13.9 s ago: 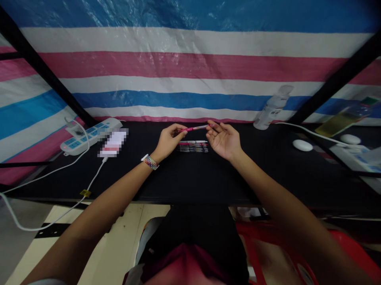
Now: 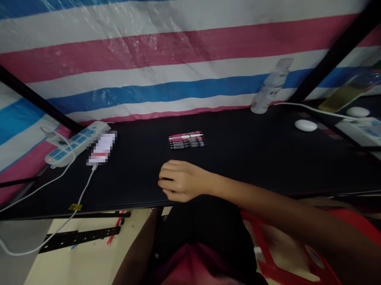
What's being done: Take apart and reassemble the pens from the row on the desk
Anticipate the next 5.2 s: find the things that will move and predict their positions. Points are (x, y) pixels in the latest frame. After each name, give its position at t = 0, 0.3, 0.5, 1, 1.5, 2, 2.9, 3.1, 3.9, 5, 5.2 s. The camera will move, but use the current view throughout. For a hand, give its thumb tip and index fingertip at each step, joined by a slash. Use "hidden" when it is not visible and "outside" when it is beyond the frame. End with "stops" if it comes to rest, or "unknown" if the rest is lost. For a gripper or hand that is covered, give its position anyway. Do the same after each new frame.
black and clear pen: (188, 146) (188, 146) (188, 146) (188, 146) (188, 146) (188, 146) (188, 146) (188, 146) (185, 157) (187, 130) (186, 129)
right hand: (163, 189)/(165, 188) (163, 188)/(165, 188) (162, 188)/(165, 188) (183, 143)/(174, 141) (199, 125)/(196, 120) (197, 122)/(194, 120) (187, 145)/(186, 151) (178, 160)/(181, 165) (183, 156)/(179, 157) (198, 128)/(197, 127) (199, 127)/(197, 126)

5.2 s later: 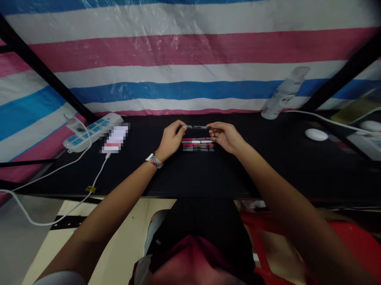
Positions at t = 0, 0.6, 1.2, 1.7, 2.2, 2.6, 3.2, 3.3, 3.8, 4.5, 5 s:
black and clear pen: (197, 127) (198, 129) (196, 126) (195, 124) (183, 123) (180, 119) (180, 119) (180, 120) (180, 120) (194, 127) (195, 124)
left hand: (186, 126)/(185, 131) (190, 127)/(190, 136) (186, 121)/(184, 128) (185, 121)/(181, 126) (177, 115)/(174, 128) (173, 117)/(173, 119) (173, 116)/(173, 121) (173, 115)/(173, 123) (173, 115)/(172, 124) (184, 121)/(180, 135) (184, 122)/(182, 118)
right hand: (210, 126)/(208, 125) (207, 125)/(206, 125) (209, 122)/(209, 123) (208, 124)/(209, 124) (212, 121)/(212, 121) (218, 120)/(217, 119) (220, 121)/(219, 119) (220, 121)/(219, 120) (221, 120)/(219, 119) (208, 126)/(208, 124) (209, 125)/(209, 123)

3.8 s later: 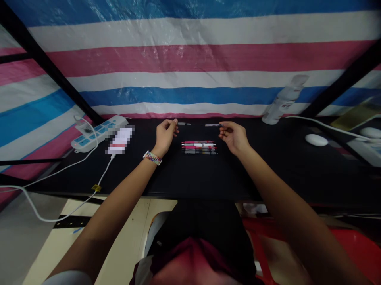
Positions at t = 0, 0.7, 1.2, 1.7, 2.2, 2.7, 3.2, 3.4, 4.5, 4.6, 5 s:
black and clear pen: (183, 123) (197, 130) (198, 128) (199, 128) (201, 127) (202, 127) (203, 125) (204, 126) (204, 125) (201, 126) (201, 134)
left hand: (177, 118)/(176, 127) (188, 124)/(183, 137) (187, 125)/(185, 122) (189, 127)/(190, 129) (190, 130)/(191, 127) (192, 132)/(191, 127) (192, 131)/(190, 127) (193, 132)/(192, 128) (192, 130)/(191, 129) (189, 127)/(189, 131) (191, 134)/(191, 135)
right hand: (223, 124)/(221, 123) (210, 129)/(210, 128) (212, 128)/(212, 127) (213, 128)/(213, 127) (220, 125)/(211, 123) (221, 122)/(215, 121) (220, 121)/(215, 118) (217, 124)/(216, 117) (222, 118)/(217, 119) (217, 120)/(216, 121) (213, 133)/(211, 134)

